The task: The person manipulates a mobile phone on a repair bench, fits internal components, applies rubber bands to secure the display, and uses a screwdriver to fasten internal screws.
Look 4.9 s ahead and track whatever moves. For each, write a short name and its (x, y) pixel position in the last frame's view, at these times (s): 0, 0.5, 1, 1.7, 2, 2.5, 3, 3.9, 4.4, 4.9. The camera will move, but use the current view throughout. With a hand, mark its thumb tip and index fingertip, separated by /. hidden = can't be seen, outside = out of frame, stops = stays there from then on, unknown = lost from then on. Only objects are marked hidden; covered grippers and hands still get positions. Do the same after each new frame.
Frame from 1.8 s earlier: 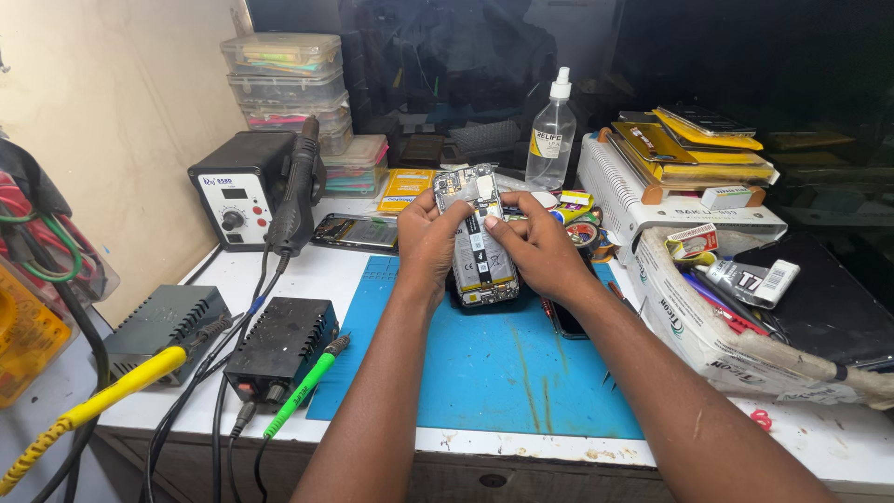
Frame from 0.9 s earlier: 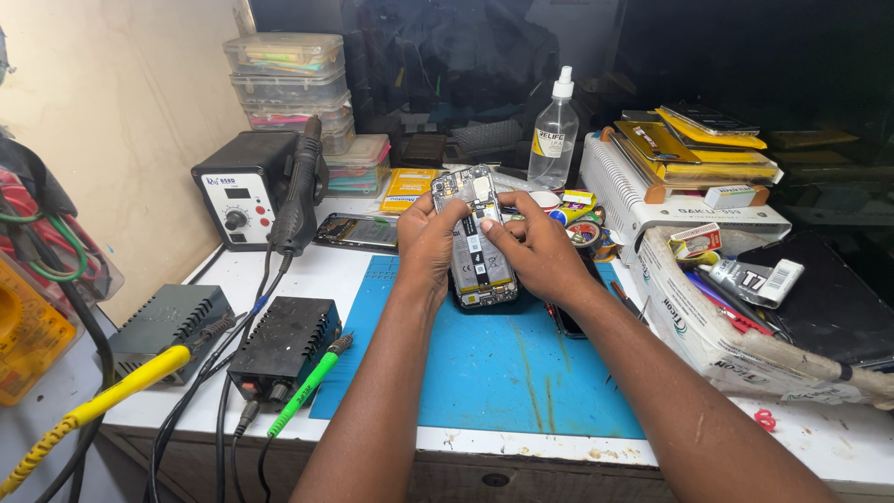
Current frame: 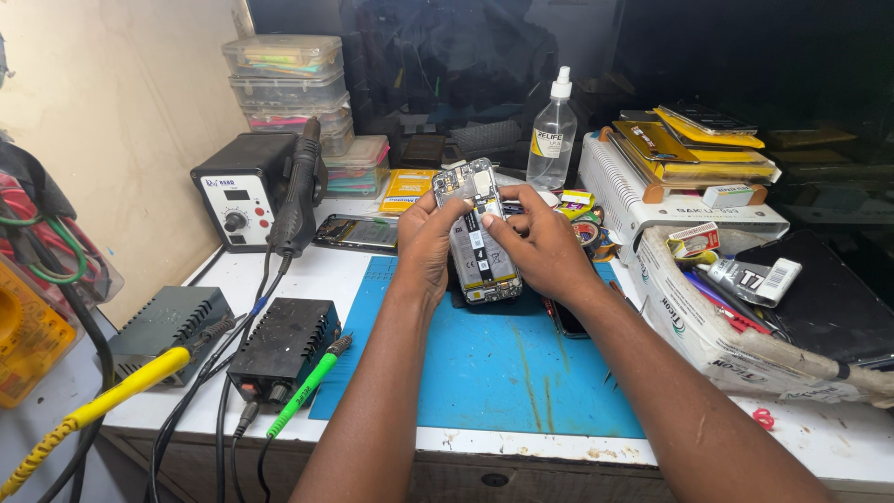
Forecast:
opened smartphone with exposed battery: (478, 231) (482, 229) (479, 231) (480, 235) (476, 237) (476, 237) (473, 231) (460, 252) (460, 267) (476, 253)
left hand: (468, 200)/(471, 186) (471, 200)/(474, 186) (470, 194)/(471, 184) (477, 199)/(444, 177) (476, 199)/(445, 176) (475, 199)/(445, 178) (411, 167)/(466, 178) (395, 176)/(471, 183) (424, 173)/(460, 199) (434, 168)/(483, 192)
right hand: (487, 221)/(494, 199) (492, 219)/(499, 196) (490, 219)/(496, 198) (490, 223)/(499, 204) (488, 225)/(495, 208) (487, 224)/(494, 207) (491, 216)/(484, 208) (480, 236)/(480, 256) (455, 252)/(450, 215) (474, 249)/(467, 219)

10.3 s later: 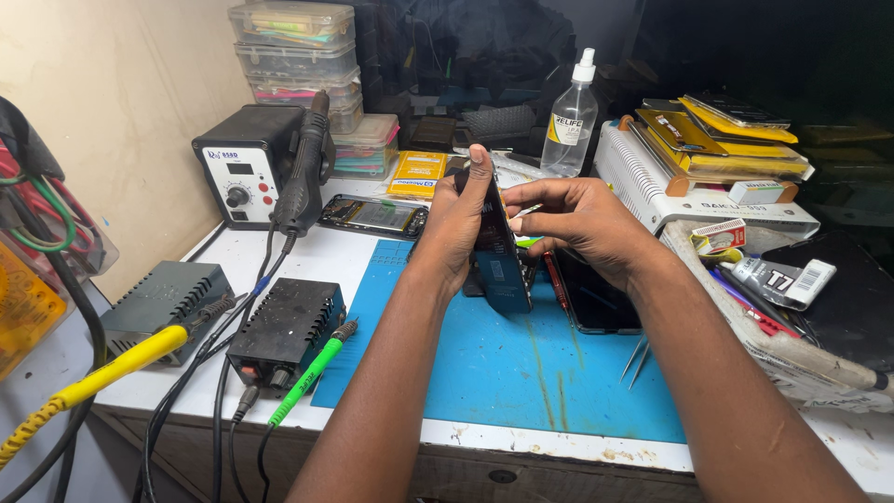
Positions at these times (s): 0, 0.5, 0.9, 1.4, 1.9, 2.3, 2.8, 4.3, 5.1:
opened smartphone with exposed battery: (499, 243) (498, 243) (498, 243) (498, 245) (498, 243) (503, 237) (504, 230) (527, 167) (515, 164)
left hand: (476, 150)/(495, 192) (477, 151)/(496, 191) (477, 153)/(490, 187) (474, 152)/(491, 187) (476, 153)/(484, 185) (495, 157)/(489, 180) (492, 169)/(486, 182) (511, 193)/(512, 185) (504, 191)/(509, 186)
right hand: (515, 226)/(503, 206) (514, 225)/(504, 205) (513, 225)/(503, 206) (513, 226)/(503, 206) (515, 225)/(506, 205) (531, 216)/(512, 201) (522, 258)/(525, 248) (529, 204)/(532, 193) (520, 191)/(521, 191)

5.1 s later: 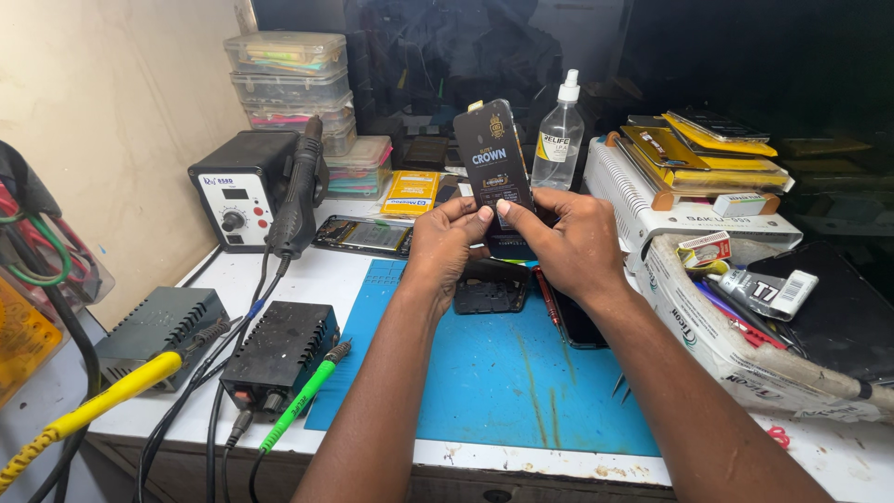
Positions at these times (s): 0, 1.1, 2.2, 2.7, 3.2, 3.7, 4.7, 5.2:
opened smartphone with exposed battery: (500, 182) (602, 135) (506, 194) (463, 207) (477, 194) (481, 191) (490, 213) (464, 197)
left hand: (491, 208)/(496, 203) (466, 213)/(445, 186) (489, 184)/(488, 229) (469, 199)/(475, 202) (475, 192)/(481, 196) (478, 190)/(491, 195) (484, 198)/(495, 209) (445, 185)/(461, 186)
right hand: (505, 209)/(507, 208) (604, 151)/(594, 146) (516, 223)/(525, 214) (491, 249)/(492, 210) (516, 203)/(511, 204) (519, 204)/(516, 201) (519, 220)/(512, 237) (514, 220)/(506, 236)

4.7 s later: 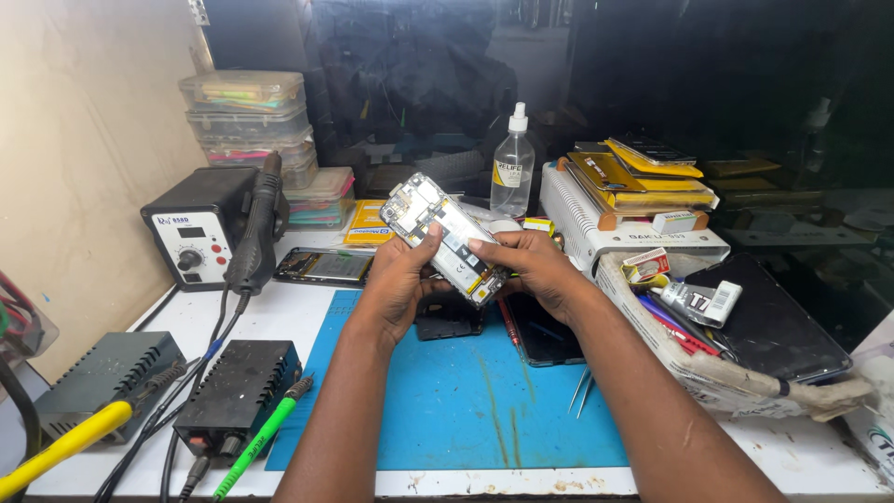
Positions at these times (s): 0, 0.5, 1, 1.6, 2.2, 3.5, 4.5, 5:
opened smartphone with exposed battery: (446, 239) (420, 225) (424, 218) (451, 210) (460, 214) (474, 268) (473, 266) (476, 261)
left hand: (439, 226)/(451, 234) (401, 214)/(417, 214) (410, 214)/(426, 215) (389, 212)/(400, 211) (396, 213)/(410, 218) (469, 259)/(479, 253) (470, 254)/(478, 248) (471, 249)/(479, 242)
right hand: (473, 245)/(469, 261) (468, 246)/(463, 260) (455, 246)/(456, 252) (483, 230)/(482, 232) (486, 228)/(485, 226) (496, 237)/(488, 237) (480, 234)/(473, 240) (479, 230)/(470, 235)

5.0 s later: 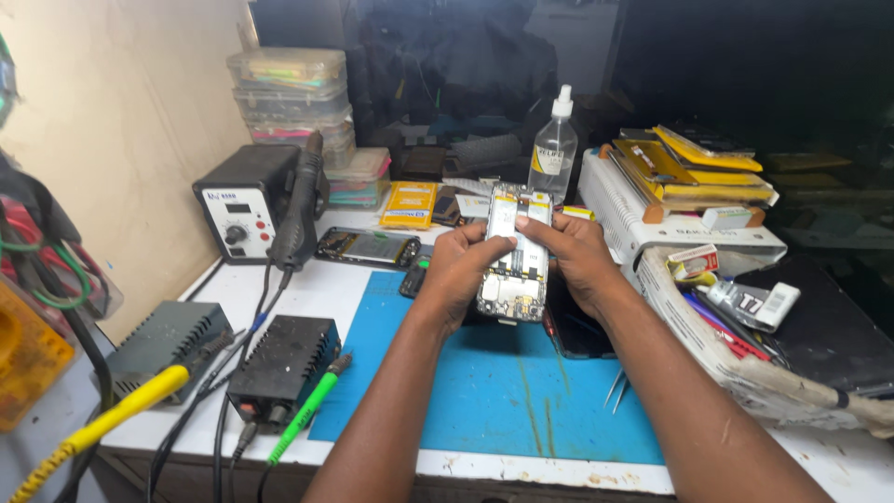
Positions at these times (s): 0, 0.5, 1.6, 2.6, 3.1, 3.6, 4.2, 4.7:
opened smartphone with exposed battery: (515, 253) (515, 240) (512, 245) (522, 233) (515, 241) (488, 225) (471, 221) (467, 218)
left hand: (512, 241)/(520, 234) (510, 229)/(518, 221) (504, 213)/(515, 229) (509, 210)/(524, 229) (517, 225)/(521, 227) (489, 204)/(496, 208) (466, 205)/(473, 204) (461, 205)/(471, 208)
right hand: (521, 221)/(510, 226) (523, 208)/(511, 212) (539, 202)/(519, 220) (551, 191)/(532, 204) (543, 199)/(523, 218) (727, 359)/(727, 330) (697, 354)/(664, 296) (776, 381)/(721, 302)

